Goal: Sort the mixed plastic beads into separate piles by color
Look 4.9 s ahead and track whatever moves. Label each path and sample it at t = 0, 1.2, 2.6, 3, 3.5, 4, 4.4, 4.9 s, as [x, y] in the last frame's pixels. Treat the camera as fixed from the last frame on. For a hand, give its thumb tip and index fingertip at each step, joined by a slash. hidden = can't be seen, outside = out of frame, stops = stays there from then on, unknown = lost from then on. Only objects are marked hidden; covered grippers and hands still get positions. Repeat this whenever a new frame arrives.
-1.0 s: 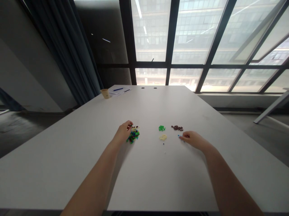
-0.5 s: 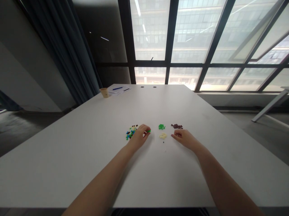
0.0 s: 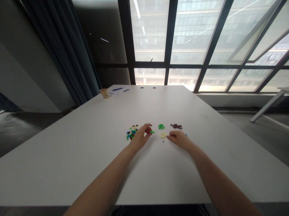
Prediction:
green plastic bead: [153, 133] [157, 137] [164, 129] hidden hidden hidden hidden hidden
left hand: [152, 134]/[152, 127] [157, 140]/[157, 130] [151, 135]/[152, 127] [129, 122]/[131, 119] [133, 127]/[134, 127] [132, 126]/[133, 126] [138, 124]/[138, 122] [153, 130]/[154, 133]
right hand: [168, 137]/[174, 140] [161, 139]/[159, 137] [167, 129]/[166, 129] [168, 124]/[169, 127] [183, 124]/[186, 130] [181, 125]/[184, 130] [179, 126]/[183, 131] [171, 129]/[176, 133]

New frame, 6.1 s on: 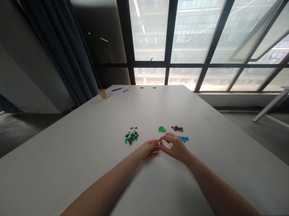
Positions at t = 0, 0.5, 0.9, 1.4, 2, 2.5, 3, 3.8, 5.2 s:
cream plastic bead: [159, 143] [166, 141] hidden hidden hidden hidden hidden hidden hidden
dark brown plastic bead: hidden hidden hidden hidden hidden hidden hidden [136, 130] [166, 134]
left hand: [159, 140]/[161, 144] [148, 131]/[150, 132] [143, 128]/[144, 128] [126, 132]/[129, 131] [130, 130]/[134, 126] [136, 132]/[140, 129] [134, 131]/[139, 131] [137, 129]/[137, 127] [157, 139]/[156, 132]
right hand: [163, 145]/[160, 143] [168, 141]/[168, 140] [169, 137]/[170, 139] [176, 131]/[180, 138] [174, 133]/[178, 139] [173, 133]/[176, 139] [173, 133]/[176, 139] [173, 133]/[178, 139] [169, 134]/[167, 133]

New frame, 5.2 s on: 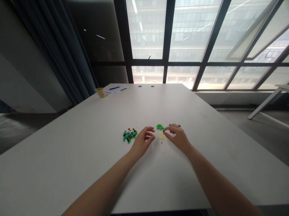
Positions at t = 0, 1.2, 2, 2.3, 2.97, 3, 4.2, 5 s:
dark brown plastic bead: hidden hidden hidden [139, 126] [154, 136] [154, 136] [181, 120] hidden
left hand: [155, 137]/[154, 130] [132, 129]/[135, 128] [132, 127]/[134, 129] [139, 126]/[138, 125] [153, 133]/[150, 131] [153, 133]/[150, 131] [156, 135]/[155, 136] [150, 130]/[150, 132]
right hand: [166, 132]/[165, 131] [179, 126]/[182, 131] [179, 126]/[182, 131] [178, 126]/[182, 132] [165, 133]/[166, 136] [164, 133]/[164, 136] [182, 122]/[181, 121] [183, 124]/[180, 123]

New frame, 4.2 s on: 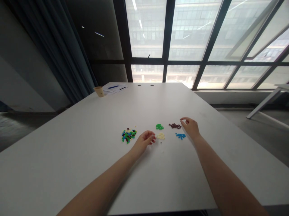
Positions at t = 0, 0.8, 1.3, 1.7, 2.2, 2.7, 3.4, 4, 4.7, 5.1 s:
left hand: [155, 135]/[154, 136] [149, 130]/[149, 132] [138, 124]/[139, 126] [138, 124]/[139, 126] [131, 126]/[133, 126] [134, 131]/[137, 130] [132, 134]/[133, 133] [128, 134]/[132, 132] stops
right hand: [181, 121]/[180, 121] [182, 123]/[179, 122] [181, 125]/[177, 123] [182, 126]/[178, 123] [173, 129]/[176, 134] [158, 146]/[163, 150] stops

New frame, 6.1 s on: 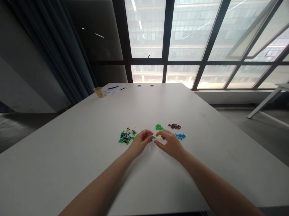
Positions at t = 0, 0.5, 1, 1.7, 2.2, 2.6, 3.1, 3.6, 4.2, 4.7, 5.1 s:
green plastic bead: [154, 137] [160, 132] [164, 126] [163, 126] [163, 126] [163, 126] [163, 126] [163, 126] [163, 126] hidden hidden
green plastic bead: hidden hidden hidden hidden hidden [140, 129] [156, 138] [156, 140] [157, 140] [164, 127] [162, 125]
left hand: [154, 136]/[153, 135] [153, 136]/[152, 134] [145, 131]/[146, 130] [131, 130]/[134, 129] [133, 133]/[133, 133] [140, 131]/[140, 133] [154, 140]/[154, 139] [154, 142]/[156, 140] [154, 140]/[154, 138] [140, 129]/[141, 129] [141, 131]/[143, 130]
right hand: [156, 141]/[156, 138] [163, 134]/[162, 133] [166, 127]/[167, 127] [169, 131]/[169, 132] [168, 135]/[168, 137] [167, 135]/[166, 137] [159, 141]/[157, 139] [159, 142]/[158, 140] [161, 141]/[159, 141] [166, 128]/[165, 128] [163, 124]/[163, 124]

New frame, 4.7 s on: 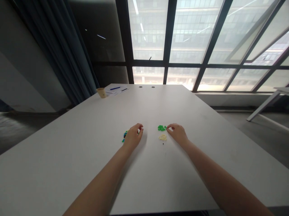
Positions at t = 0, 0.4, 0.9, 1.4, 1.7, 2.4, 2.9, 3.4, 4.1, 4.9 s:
tiny pale yellow bead: hidden hidden hidden hidden hidden [159, 139] [164, 140] [186, 147] stops
left hand: [143, 129]/[144, 129] [144, 132]/[146, 130] [136, 130]/[139, 129] [141, 135]/[142, 136] [143, 133]/[145, 134] [157, 138]/[158, 134] [159, 141]/[158, 133] [156, 139]/[156, 132] [136, 129]/[138, 128] [138, 131]/[140, 132]
right hand: [168, 129]/[167, 129] [165, 125]/[165, 125] [168, 125]/[167, 125] [162, 142]/[162, 145] [161, 145]/[160, 148] [163, 142]/[160, 140] [167, 141]/[164, 142] [188, 147]/[187, 148] [185, 132]/[187, 136] [180, 133]/[183, 138]

